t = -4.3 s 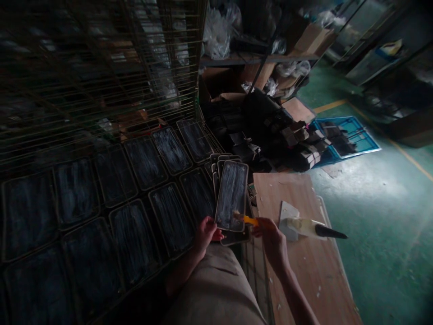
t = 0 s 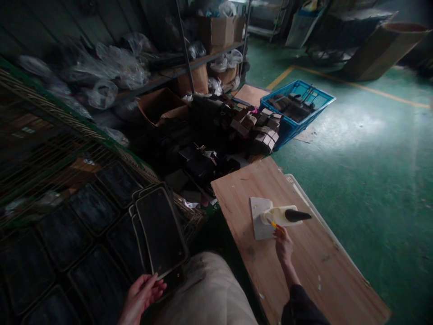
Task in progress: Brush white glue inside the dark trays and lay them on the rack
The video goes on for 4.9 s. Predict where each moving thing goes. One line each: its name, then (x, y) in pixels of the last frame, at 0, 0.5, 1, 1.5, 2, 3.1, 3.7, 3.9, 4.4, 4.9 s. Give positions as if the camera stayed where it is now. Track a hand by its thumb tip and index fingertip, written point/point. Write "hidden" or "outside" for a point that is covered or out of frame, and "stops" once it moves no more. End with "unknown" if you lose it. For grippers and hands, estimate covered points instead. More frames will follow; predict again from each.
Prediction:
yellow-handled glue brush: (274, 226) (277, 235) (274, 240) (157, 217) (144, 212) (132, 214) (125, 223) (130, 257) (150, 253) (142, 276)
left hand: (165, 276)/(155, 279) (165, 275)/(154, 278) (158, 269)/(152, 277) (146, 274)/(145, 280) (135, 281)/(141, 283) (138, 281)/(139, 282) stops
right hand: (276, 229)/(275, 227) (283, 234)/(284, 237) (282, 239)/(276, 237) (164, 223)/(164, 215) (147, 218)/(144, 215) (135, 220)/(136, 216) (124, 229)/(127, 225) (134, 264)/(131, 261) (154, 249)/(157, 245) (149, 280)/(145, 278)

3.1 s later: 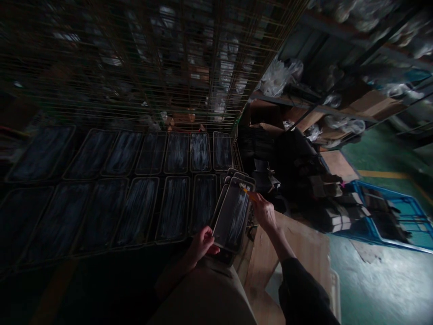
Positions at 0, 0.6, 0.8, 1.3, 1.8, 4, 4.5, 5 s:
yellow-handled glue brush: (249, 193) (241, 195) (231, 220) (243, 230) (236, 242) hidden hidden (237, 224)
dark rectangular tray: (233, 214) (233, 213) (234, 214) (234, 212) (234, 213) (145, 169) (78, 150) (84, 152)
left hand: (220, 237)/(212, 236) (219, 236)/(212, 236) (218, 236)/(212, 236) (219, 237)/(213, 236) (219, 237)/(213, 236) (94, 191)/(106, 183) (41, 163)/(42, 160) (110, 198)/(110, 198)
right hand: (252, 200)/(247, 196) (242, 200)/(237, 196) (236, 228)/(229, 222) (253, 233)/(247, 229) (244, 252)/(236, 245) unknown

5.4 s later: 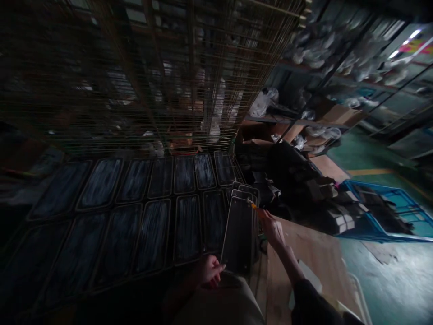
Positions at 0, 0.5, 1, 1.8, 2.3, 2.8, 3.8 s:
yellow-handled glue brush: (256, 209) (254, 253) (252, 224) (250, 204) (239, 259) (259, 242) (255, 223)
left hand: (230, 266)/(220, 269) (230, 257)/(225, 264) (231, 253)/(224, 261) (230, 252)/(224, 260) (229, 254)/(225, 261) (229, 255)/(225, 262) (232, 253)/(226, 259)
right hand: (261, 215)/(255, 210) (260, 264)/(252, 259) (261, 226)/(255, 227) (253, 210)/(248, 207) (248, 271)/(239, 265) (270, 248)/(263, 244) (263, 230)/(255, 226)

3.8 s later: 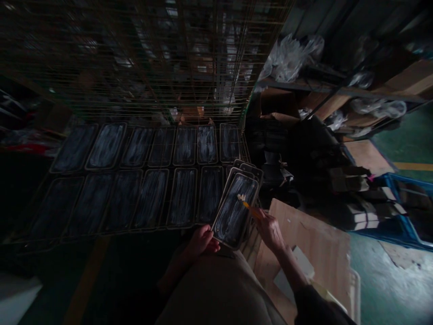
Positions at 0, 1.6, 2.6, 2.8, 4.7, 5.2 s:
yellow-handled glue brush: (248, 207) hidden (273, 265) hidden hidden (314, 308)
dark rectangular tray: (235, 209) (105, 135) (142, 146) stops
left hand: (218, 230)/(212, 234) (117, 159)/(118, 153) unknown

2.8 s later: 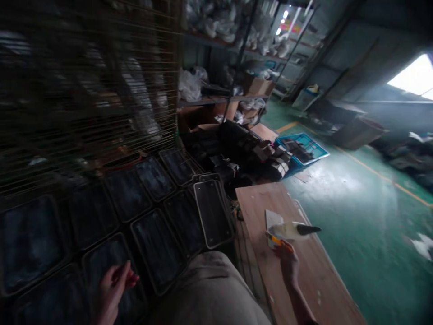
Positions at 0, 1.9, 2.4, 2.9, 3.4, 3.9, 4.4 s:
yellow-handled glue brush: hidden hidden (293, 239) (263, 216) (224, 185) (224, 209) (224, 219)
left hand: (135, 257)/(126, 268) (221, 237)/(208, 244) (217, 236)/(207, 244) (215, 235)/(207, 244) (212, 237)/(207, 244) stops

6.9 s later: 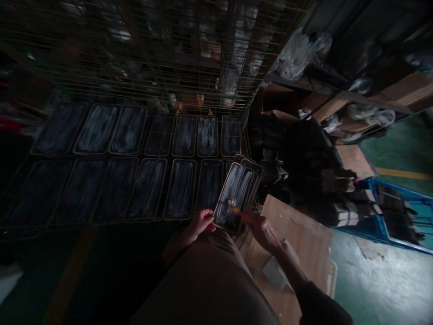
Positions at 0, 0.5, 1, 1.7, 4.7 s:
yellow-handled glue brush: (238, 211) (247, 208) (245, 242) (260, 187) (250, 208)
dark rectangular tray: (235, 197) (235, 197) (235, 197) (234, 201) (28, 196)
left hand: (217, 217)/(214, 214) (220, 219)/(215, 217) (221, 221)/(217, 218) (225, 224)/(218, 217) (176, 218)/(173, 221)
right hand: (246, 218)/(238, 212) (252, 219)/(244, 211) (252, 250)/(244, 243) (260, 193)/(253, 188) (252, 218)/(253, 207)

